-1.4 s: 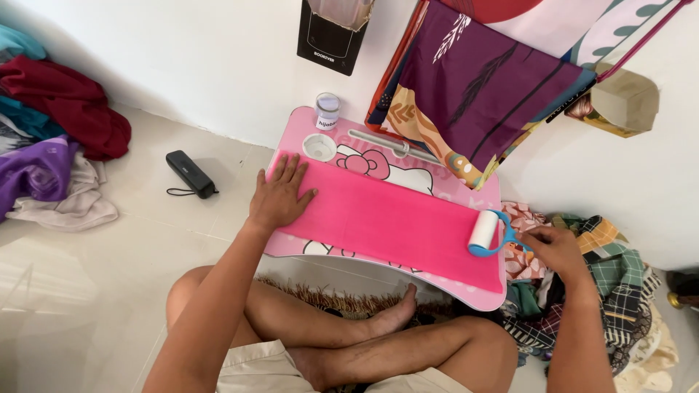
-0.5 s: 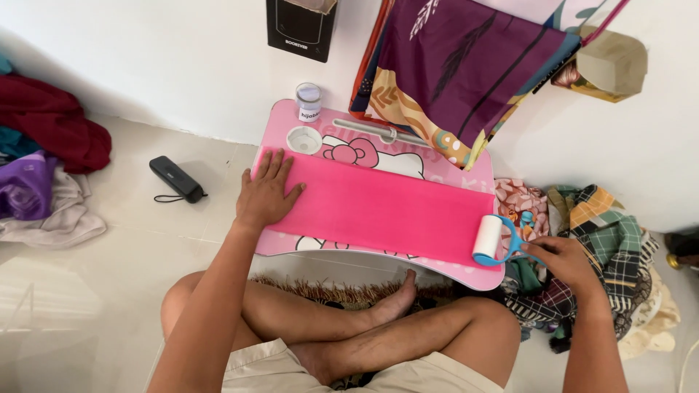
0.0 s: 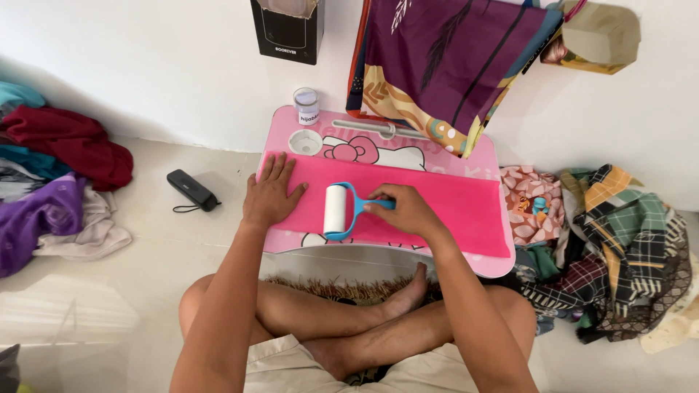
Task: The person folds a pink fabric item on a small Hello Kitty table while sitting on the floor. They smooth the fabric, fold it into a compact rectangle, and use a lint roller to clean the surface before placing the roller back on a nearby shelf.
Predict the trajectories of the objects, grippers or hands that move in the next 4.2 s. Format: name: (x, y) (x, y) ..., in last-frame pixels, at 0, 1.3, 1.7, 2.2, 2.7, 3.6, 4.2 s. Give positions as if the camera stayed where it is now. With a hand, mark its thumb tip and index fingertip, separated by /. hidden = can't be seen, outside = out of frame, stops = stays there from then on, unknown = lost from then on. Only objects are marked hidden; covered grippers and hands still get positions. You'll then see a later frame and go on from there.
blue lint roller: (353, 207) (468, 185) (472, 191) (439, 204) (454, 213) (500, 222) (373, 190)
left hand: (306, 184)/(294, 163) (302, 184)/(289, 164) (302, 184)/(289, 164) (301, 184)/(288, 163) (303, 182)/(291, 162) (345, 193)/(330, 162) (418, 228)/(405, 201)
right hand: (368, 211)/(369, 199) (478, 187)/(484, 186) (485, 195)/(489, 190) (452, 207)/(455, 201) (469, 219)/(472, 212) (521, 240)/(522, 225) (388, 194)/(387, 184)

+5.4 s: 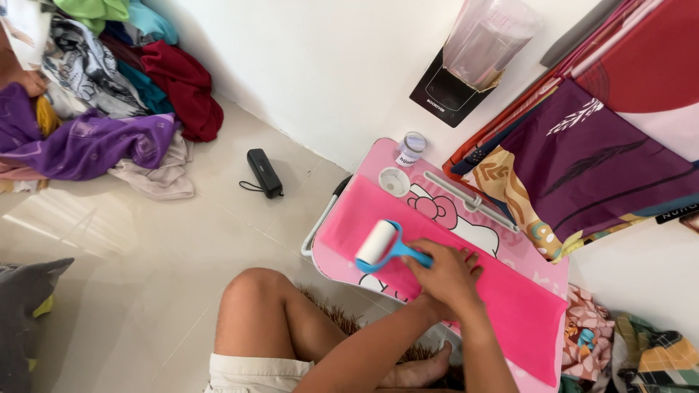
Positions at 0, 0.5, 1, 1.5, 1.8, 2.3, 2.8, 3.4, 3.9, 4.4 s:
pink fabric: (435, 262) (435, 262) (435, 262) (435, 262) (435, 262) (435, 262) (442, 267) (426, 275) (446, 271) (460, 247)
blue lint roller: (393, 248) (384, 236) (371, 238) (652, 256) outside outside outside stops
left hand: (437, 277)/(444, 255) (454, 294)/(456, 262) (490, 305)/(486, 268) (483, 301)/(484, 265) (482, 291)/(487, 256) (484, 285)/(484, 251) (404, 216)/(417, 189) (362, 198)/(368, 184) (374, 180)/(374, 174) (351, 211)/(352, 210)
right hand: (404, 260)/(405, 246) (394, 251)/(394, 237) (378, 251)/(381, 236) (601, 284)/(626, 266) outside outside (574, 297)/(585, 281) (525, 299)/(525, 290) (566, 307)/(565, 298) (557, 341)/(555, 340)

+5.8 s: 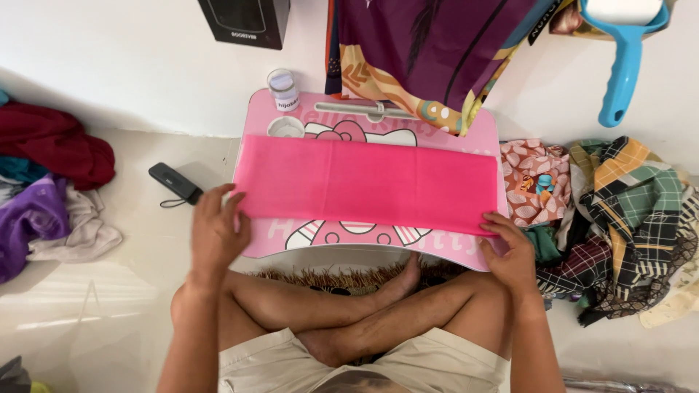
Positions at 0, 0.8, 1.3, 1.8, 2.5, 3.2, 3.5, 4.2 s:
pink fabric: (368, 184) (350, 175) stops
blue lint roller: (627, 36) (627, 36) (609, 32) (423, 154) (221, 177) (237, 148) (261, 160) (244, 174)
left hand: (245, 212)/(247, 196) (432, 220)/(439, 208) (434, 220)/(434, 199) (429, 210)/(409, 176) (413, 214)/(403, 178) (413, 223)/(409, 183) (417, 214)/(407, 175) (417, 213)/(415, 177)
right hand: (479, 237)/(480, 226) (537, 205)/(540, 189) (595, 65)/(617, 45) (461, 173)/(460, 146) (259, 182)/(243, 169) (271, 148)/(258, 138) (297, 160)/(282, 146) (281, 173)/(267, 160)

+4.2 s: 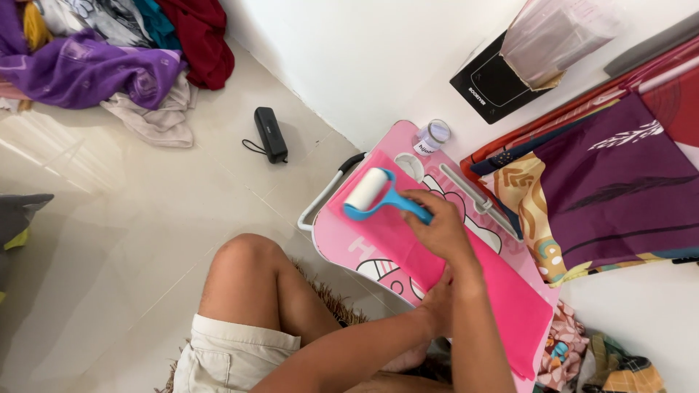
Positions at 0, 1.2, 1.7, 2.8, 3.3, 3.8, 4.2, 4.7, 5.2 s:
blue lint roller: (384, 196) (478, 236) (433, 232) (481, 237) (527, 292) (502, 303) (551, 341) (499, 248) (554, 299)
left hand: (471, 319)/(489, 287) (408, 200)/(401, 170) (405, 198)/(398, 168) (405, 198)/(397, 165) (408, 199)/(398, 167) stops
right hand: (406, 214)/(401, 194) (496, 254)/(497, 236) (455, 250)/(454, 233) (500, 251)/(503, 237) (547, 310)/(552, 298) (524, 324)/(527, 309) (570, 360)/(576, 344) (520, 265)/(522, 252) (574, 319)/(580, 306)

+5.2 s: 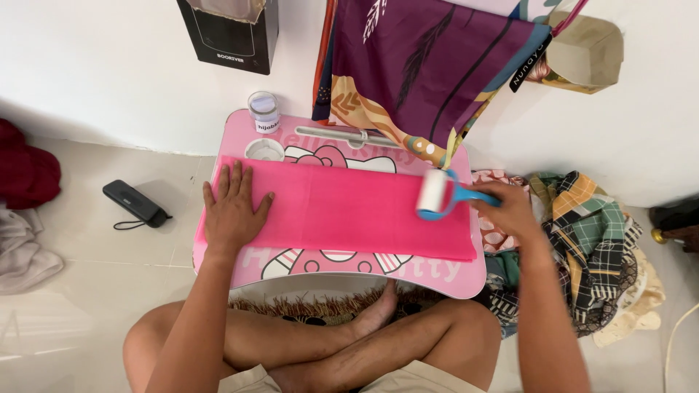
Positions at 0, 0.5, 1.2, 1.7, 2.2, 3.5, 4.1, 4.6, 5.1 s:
pink fabric: (341, 210) (341, 210) (341, 210) (341, 210) (341, 210) (340, 208) (343, 250) (354, 258) (346, 221)
blue lint roller: (451, 193) (366, 202) (315, 194) (440, 224) (623, 99) (581, 80) stops
left hand: (273, 195)/(250, 171) (269, 193)/(247, 171) (269, 193)/(247, 169) (268, 193)/(244, 164) (258, 194)/(233, 164) (269, 260)/(253, 217) (206, 285)/(237, 265) (176, 236)/(183, 232) (274, 184)/(267, 162)
right hand: (468, 203)/(466, 188) (385, 208)/(379, 196) (336, 201)/(330, 187) (456, 230)/(447, 218) (599, 149)/(619, 125) (421, 274)/(436, 235) (463, 292)/(449, 278) (511, 255)/(518, 242) (459, 197)/(465, 188)

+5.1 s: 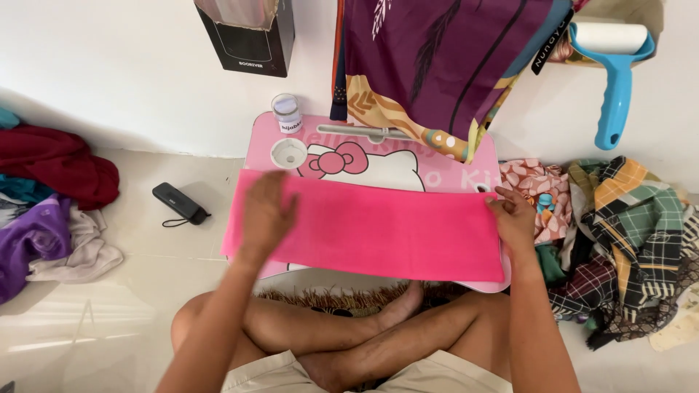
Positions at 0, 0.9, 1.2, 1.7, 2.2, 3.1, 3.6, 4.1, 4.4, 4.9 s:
pink fabric: (366, 228) (374, 227) (384, 224) (394, 223) (404, 221) (414, 220) (418, 222) (417, 227) stops
left hand: (293, 194)/(285, 173) (261, 229)/(230, 217) (255, 233)/(243, 240) (275, 208)/(267, 214) (417, 241)/(416, 232) (383, 212)/(378, 191) (388, 177)/(387, 169) (381, 177)/(378, 171) (381, 183)/(378, 176) (386, 189)/(373, 170)
right hand: (487, 201)/(494, 190) (371, 204)/(376, 184) (354, 187)/(362, 172) (354, 183)/(361, 166) (399, 193)/(397, 183) (458, 215)/(475, 185) (471, 214)/(490, 176) (471, 222)/(488, 195) (474, 224)/(492, 197) (475, 225)/(492, 200)

